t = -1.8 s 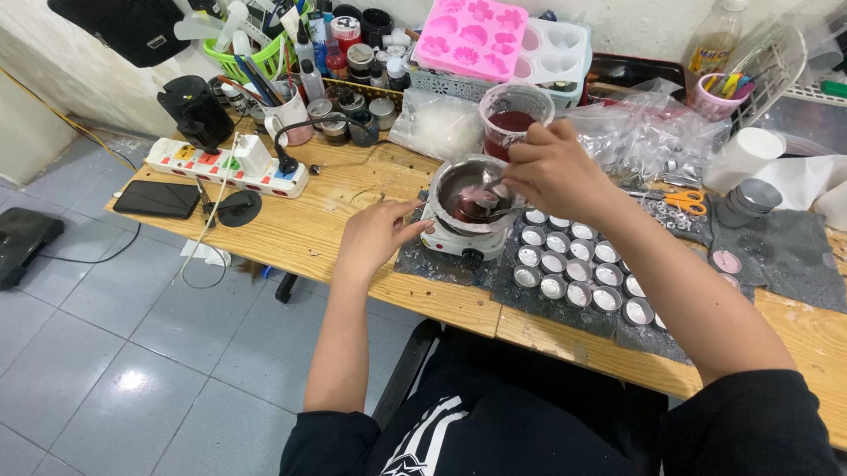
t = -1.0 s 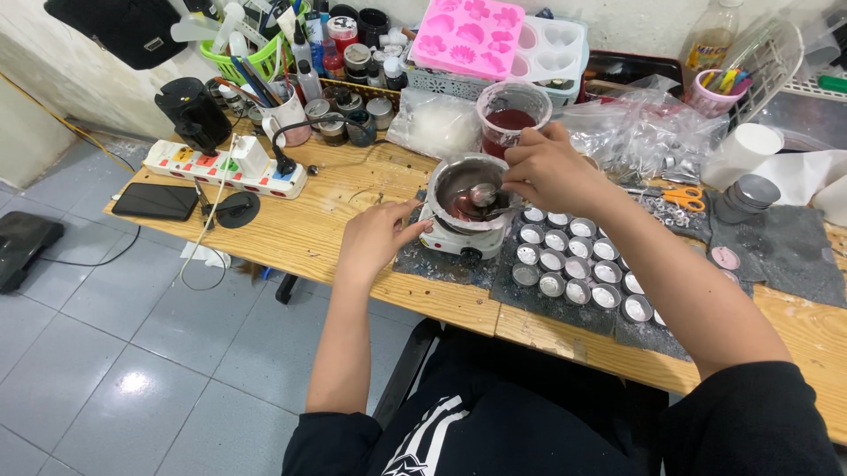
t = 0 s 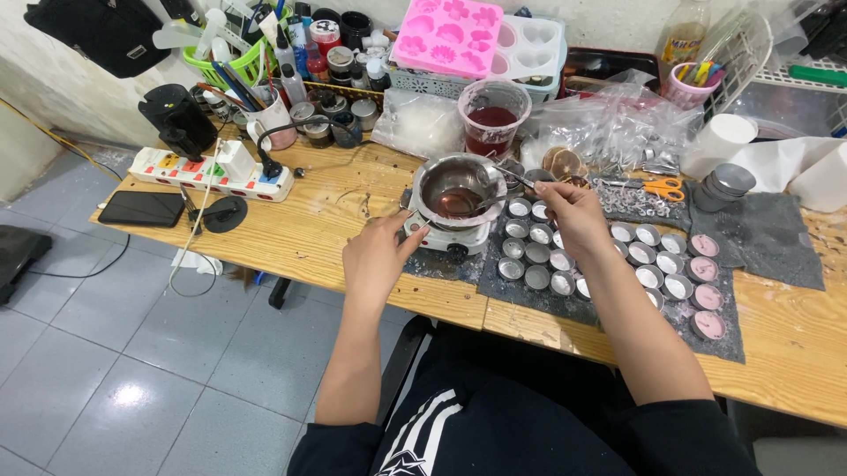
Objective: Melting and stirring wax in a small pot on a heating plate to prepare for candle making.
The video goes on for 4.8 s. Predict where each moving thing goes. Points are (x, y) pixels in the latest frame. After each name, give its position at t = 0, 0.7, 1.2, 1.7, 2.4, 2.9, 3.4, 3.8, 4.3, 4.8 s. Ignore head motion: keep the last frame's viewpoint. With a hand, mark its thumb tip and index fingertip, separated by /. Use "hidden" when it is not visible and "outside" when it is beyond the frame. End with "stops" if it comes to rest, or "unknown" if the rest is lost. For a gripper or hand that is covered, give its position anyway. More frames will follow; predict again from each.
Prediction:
metal spoon: (492, 201) (492, 201) (492, 201) (492, 201) (492, 201) (492, 201) (492, 201) (492, 201) (489, 184) (471, 189)
metal tweezers: (519, 177) (494, 203) (503, 204) (506, 204) (707, 266) (694, 316) (639, 261) (583, 247) hidden hidden
small aluminum tealight cup: hidden (471, 182) (475, 190) (479, 189) (685, 236) (682, 298) stops
right hand: (540, 186)/(533, 189) (506, 217)/(514, 217) (522, 216)/(511, 220) (522, 217)/(514, 221) (725, 281)/(729, 280) (703, 326)/(710, 319) (642, 271)/(648, 262) (581, 254)/(591, 246) (500, 192)/(502, 172) (488, 191)/(486, 187)

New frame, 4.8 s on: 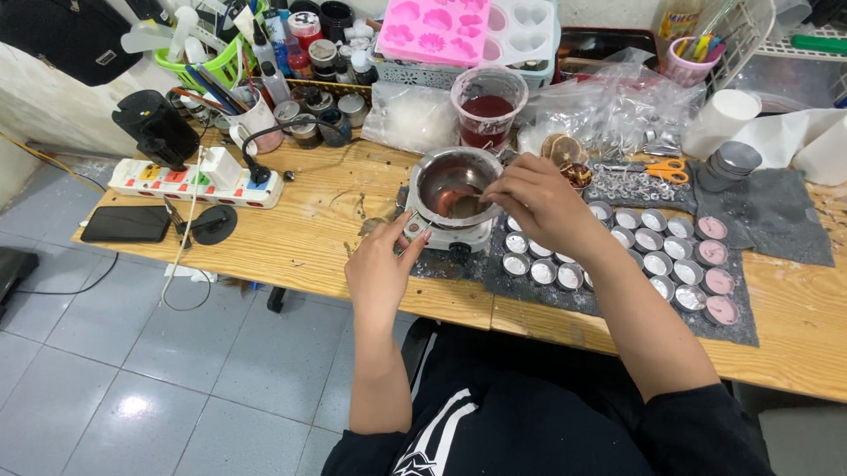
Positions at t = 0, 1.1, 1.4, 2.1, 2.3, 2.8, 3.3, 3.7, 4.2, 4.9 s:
metal spoon: (476, 201) (488, 197) (472, 204) (460, 188) (461, 183) (482, 185) stops
left hand: (428, 236)/(410, 213) (429, 239)/(411, 215) (425, 238)/(407, 215) (419, 232)/(408, 210) (414, 229)/(405, 206) stops
right hand: (493, 198)/(490, 193) (499, 182)/(499, 185) (492, 189)/(490, 191) (481, 183)/(475, 173) (482, 176)/(468, 170) (527, 182)/(493, 178) (518, 170)/(490, 169) (518, 180)/(494, 175) (502, 185)/(491, 176) (515, 177)/(493, 171)

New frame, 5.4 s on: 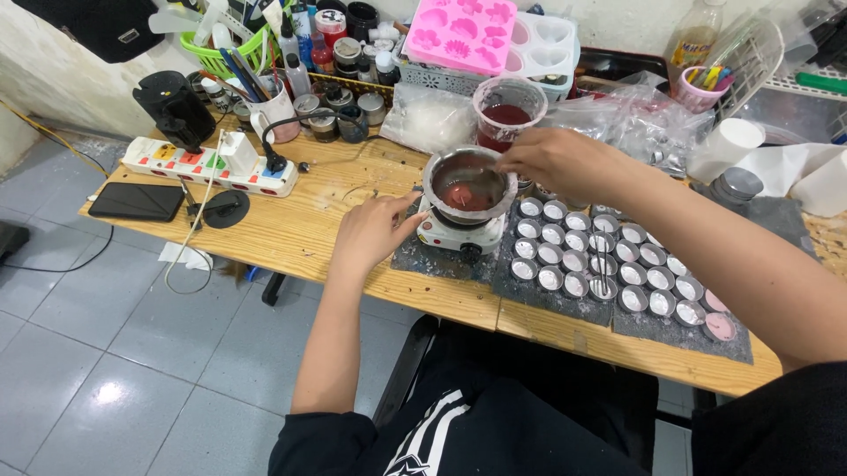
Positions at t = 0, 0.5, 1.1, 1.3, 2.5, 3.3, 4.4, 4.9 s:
metal spoon: (490, 171) (492, 157) (549, 157) (545, 161) (544, 174) (545, 190) (541, 182) (544, 180)
right hand: (510, 177)/(496, 167) (519, 162)/(509, 153) (604, 161)/(590, 161) (599, 167)/(583, 166) (576, 198)/(566, 191) (576, 216)/(567, 207) (571, 186)/(563, 185) (585, 185)/(574, 184)

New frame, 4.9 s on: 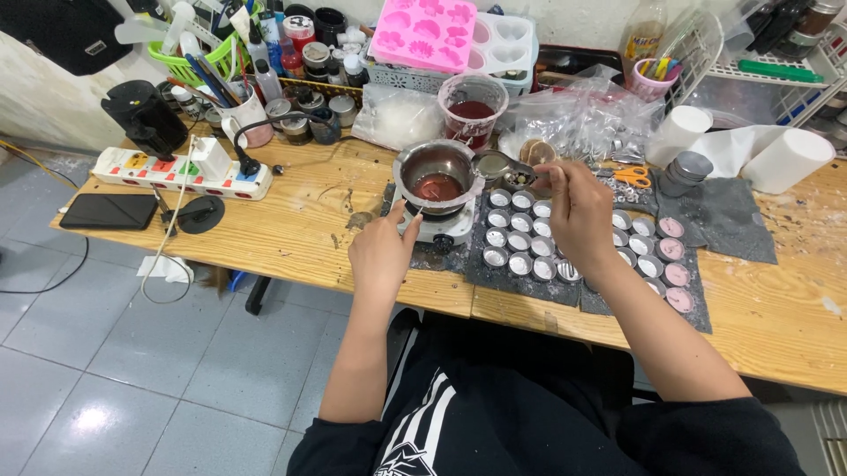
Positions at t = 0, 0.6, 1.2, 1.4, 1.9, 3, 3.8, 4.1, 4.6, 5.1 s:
metal spoon: (513, 167) (517, 168) (501, 188) (483, 171) (487, 174) (501, 180) (509, 192) (504, 189) (484, 171) (515, 174)
right hand: (552, 168)/(542, 168) (557, 177)/(545, 175) (527, 204)/(518, 198) (517, 182)/(507, 179) (509, 190)/(505, 176) (529, 186)/(517, 182) (527, 215)/(520, 205) (521, 211)/(515, 201) (506, 172)/(496, 169) (541, 194)/(530, 184)

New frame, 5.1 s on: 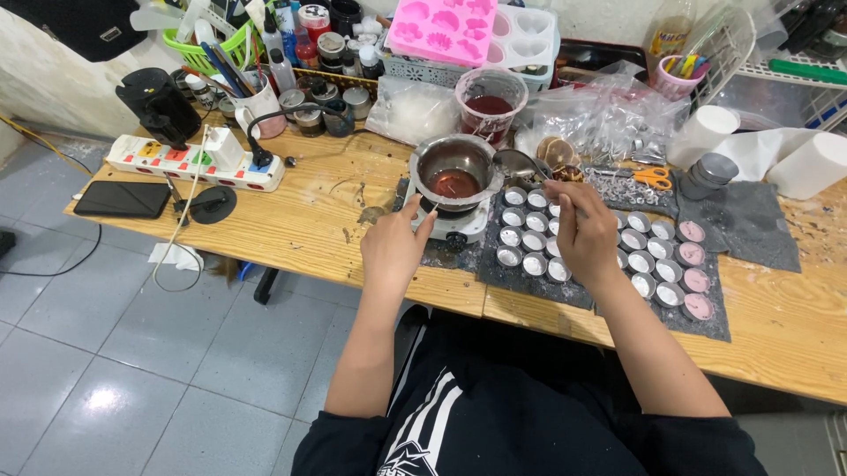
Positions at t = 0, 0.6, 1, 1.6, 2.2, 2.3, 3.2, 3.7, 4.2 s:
metal spoon: (535, 172) (507, 188) (506, 162) (480, 207) (486, 209) (495, 207) (508, 209) (506, 191) (527, 139)
right hand: (561, 193)/(549, 182) (527, 209)/(519, 198) (546, 172)/(533, 163) (490, 208)/(474, 205) (519, 213)/(502, 211) (533, 211)/(516, 208) (550, 214)/(535, 212) (549, 188)/(534, 186) (568, 120)/(550, 124)

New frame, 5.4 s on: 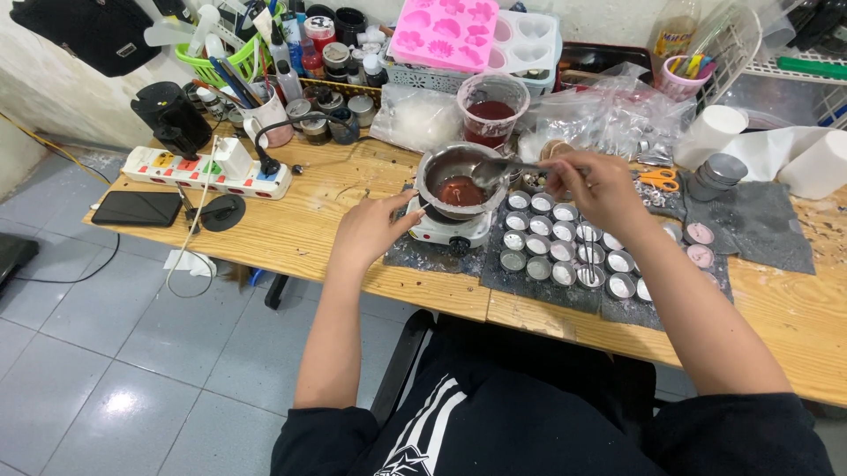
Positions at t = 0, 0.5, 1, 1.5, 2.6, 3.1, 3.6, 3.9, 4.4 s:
metal spoon: (513, 167) (505, 170) (479, 186) (468, 182) (480, 196) stops
metal tweezers: (589, 255) (589, 255) (589, 255) (589, 255) (589, 255) (586, 238) (491, 155) (461, 168) (479, 153)
right hand: (554, 166)/(541, 164) (536, 165)/(528, 165) (500, 156)/(492, 175) (481, 176)/(484, 175) (579, 194)/(588, 195) (579, 247)/(600, 255) (522, 161)/(512, 146) (488, 170)/(483, 169) (512, 154)/(510, 154)

